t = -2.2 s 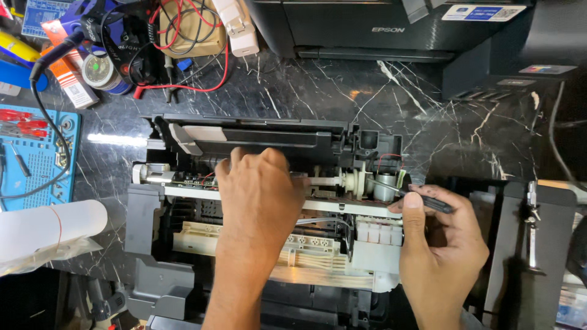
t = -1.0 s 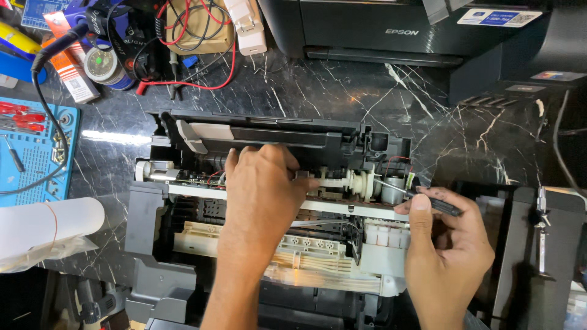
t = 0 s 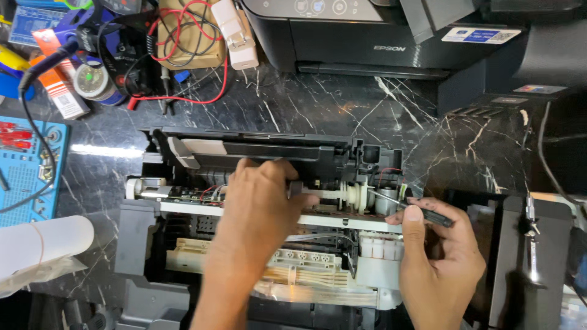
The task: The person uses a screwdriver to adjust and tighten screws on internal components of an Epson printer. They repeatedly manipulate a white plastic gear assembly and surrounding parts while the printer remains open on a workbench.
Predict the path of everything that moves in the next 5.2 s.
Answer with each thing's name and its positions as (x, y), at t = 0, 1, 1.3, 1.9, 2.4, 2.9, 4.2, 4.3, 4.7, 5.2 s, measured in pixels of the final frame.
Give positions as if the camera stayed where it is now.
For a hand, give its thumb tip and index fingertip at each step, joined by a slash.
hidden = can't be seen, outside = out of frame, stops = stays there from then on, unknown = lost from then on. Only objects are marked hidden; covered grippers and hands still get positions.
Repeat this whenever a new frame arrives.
black-handled flathead screwdriver: (413, 207) (427, 232) (419, 234) (404, 215) (421, 215) (451, 247) (382, 187) stops
left hand: (323, 199)/(298, 183) (319, 196)/(327, 194) (319, 199)/(327, 193) (273, 196)/(301, 200) (273, 196)/(301, 196) (305, 194)/(329, 188) (302, 194)/(324, 205) (306, 194)/(322, 207) (306, 193)/(326, 205) (306, 193)/(328, 199)
right hand: (413, 208)/(415, 205) (423, 236)/(427, 224) (415, 238)/(421, 230) (398, 220)/(408, 209) (416, 218)/(427, 209) (450, 252)/(448, 225) (395, 196)/(399, 200) (385, 197)/(400, 200) stops

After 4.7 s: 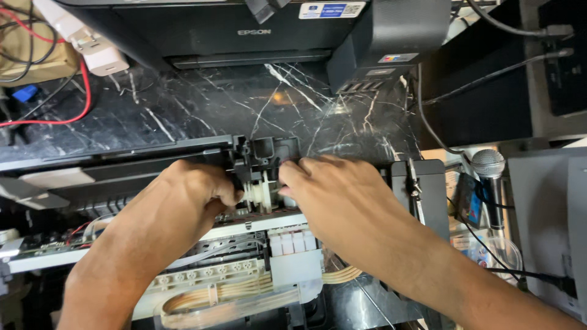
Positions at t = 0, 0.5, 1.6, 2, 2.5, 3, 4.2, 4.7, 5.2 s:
black-handled flathead screwdriver: (278, 183) (278, 183) (273, 182) (271, 179) (270, 178) (273, 177) (290, 177) (269, 179) (294, 176)
left hand: (206, 205)/(230, 213) (208, 204)/(234, 205) (218, 209)/(231, 209) (209, 204)/(232, 208) (210, 207)/(232, 210) (210, 206)/(235, 210) (212, 205)/(232, 211) (210, 204)/(232, 207) (203, 203)/(231, 208)
right hand: (285, 190)/(301, 191) (285, 189)/(300, 189) (286, 176)/(302, 192) (266, 176)/(304, 193) (270, 178)/(301, 189) (277, 173)/(310, 190) (280, 177)/(309, 189) (273, 182)/(311, 193) (280, 179)/(319, 189)

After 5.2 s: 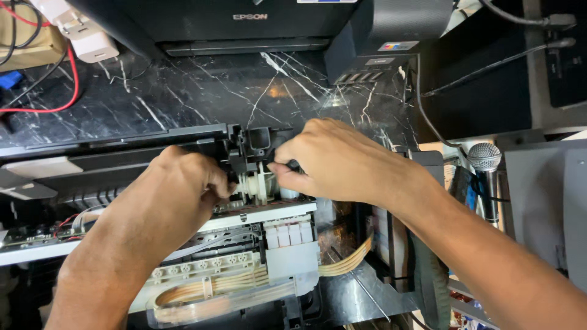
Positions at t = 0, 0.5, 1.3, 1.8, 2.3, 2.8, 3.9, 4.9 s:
black-handled flathead screwdriver: (292, 166) (282, 180) (280, 187) (279, 187) (285, 186) (343, 192) (295, 131) (297, 132)
left hand: (199, 193)/(227, 199) (201, 192)/(229, 199) (207, 193)/(229, 199) (198, 196)/(228, 195) (199, 192)/(227, 197) (199, 191)/(227, 196) (212, 186)/(232, 192) (221, 190)/(230, 183)
right hand: (277, 169)/(317, 179) (340, 198)/(302, 188) (338, 207)/(289, 161) (333, 219)/(298, 176) (353, 205)/(306, 185) (336, 202)/(353, 196) (254, 177)/(287, 154) (254, 175)/(288, 158)

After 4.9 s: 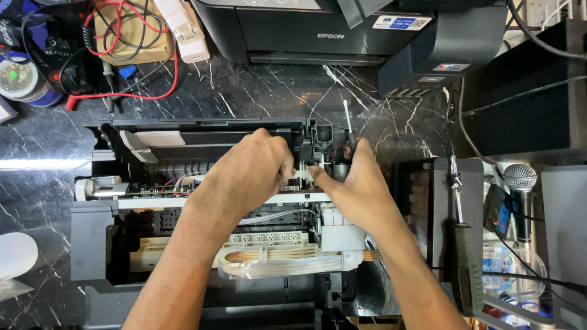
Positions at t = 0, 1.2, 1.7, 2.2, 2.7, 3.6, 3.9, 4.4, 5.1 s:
black-handled flathead screwdriver: (350, 134) (340, 123) (326, 115) (285, 97) (279, 99) (276, 103) (277, 102) (277, 103) (355, 100)
left hand: (277, 178)/(285, 173) (275, 171)/(284, 168) (281, 175)/(281, 166) (279, 166)/(277, 161) (277, 168)/(278, 165) (272, 175)/(274, 167) (273, 178)/(272, 168) (275, 183)/(273, 168) (265, 180)/(282, 188)
right hand: (312, 166)/(338, 156) (301, 174)/(342, 129) (294, 170)/(323, 132) (291, 150)/(300, 115) (295, 138)/(299, 113) (296, 151)/(293, 118) (301, 148)/(296, 118) (299, 146)/(296, 117) (334, 132)/(363, 146)

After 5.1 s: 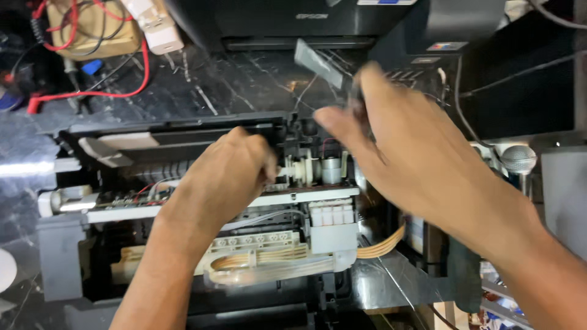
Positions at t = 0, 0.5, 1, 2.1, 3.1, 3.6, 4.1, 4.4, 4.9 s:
black-handled flathead screwdriver: (343, 82) (333, 164) (323, 159) (322, 149) (319, 146) (315, 150) (327, 148) (327, 149) (328, 154)
right hand: (322, 120)/(355, 134) (332, 169)/(354, 178) (324, 160)/(337, 158) (315, 147)/(348, 162) (321, 143)/(354, 167) (317, 147)/(347, 167) (326, 147)/(348, 156) (331, 150)/(345, 158) (338, 144)/(366, 168)

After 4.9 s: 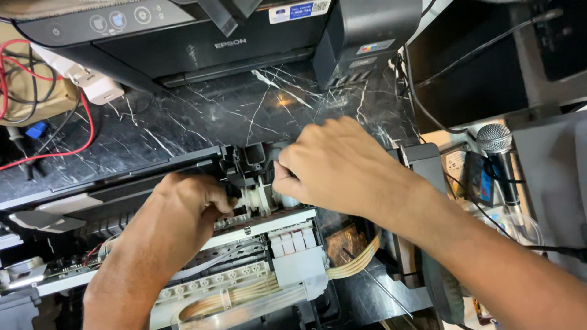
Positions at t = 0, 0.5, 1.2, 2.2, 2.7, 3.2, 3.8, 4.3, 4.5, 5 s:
black-handled flathead screwdriver: (279, 178) (268, 178) (268, 171) (269, 173) (275, 185) (274, 156) (290, 170) (295, 195) (264, 202) (268, 175)
white plastic gear and roller shaft assembly: (250, 199) (249, 200) (248, 199) (250, 200) (248, 198) (254, 193) (248, 185) (229, 206) (228, 189) (240, 193)
left hand: (206, 211)/(231, 213) (212, 212)/(231, 214) (213, 210)/(230, 213) (211, 211)/(233, 212) (206, 211)/(233, 212) (213, 198)/(229, 208) (227, 193)/(227, 191) (180, 213)/(186, 195) (182, 207)/(188, 196) (204, 196)/(195, 190)
right hand: (288, 165)/(319, 187) (271, 172)/(306, 189) (265, 171)/(305, 183) (278, 169)/(305, 179) (278, 197)/(298, 184) (269, 209)/(290, 191) (272, 251)/(302, 200) (271, 255)/(290, 208) (255, 267)/(277, 200) (246, 232)/(285, 164)

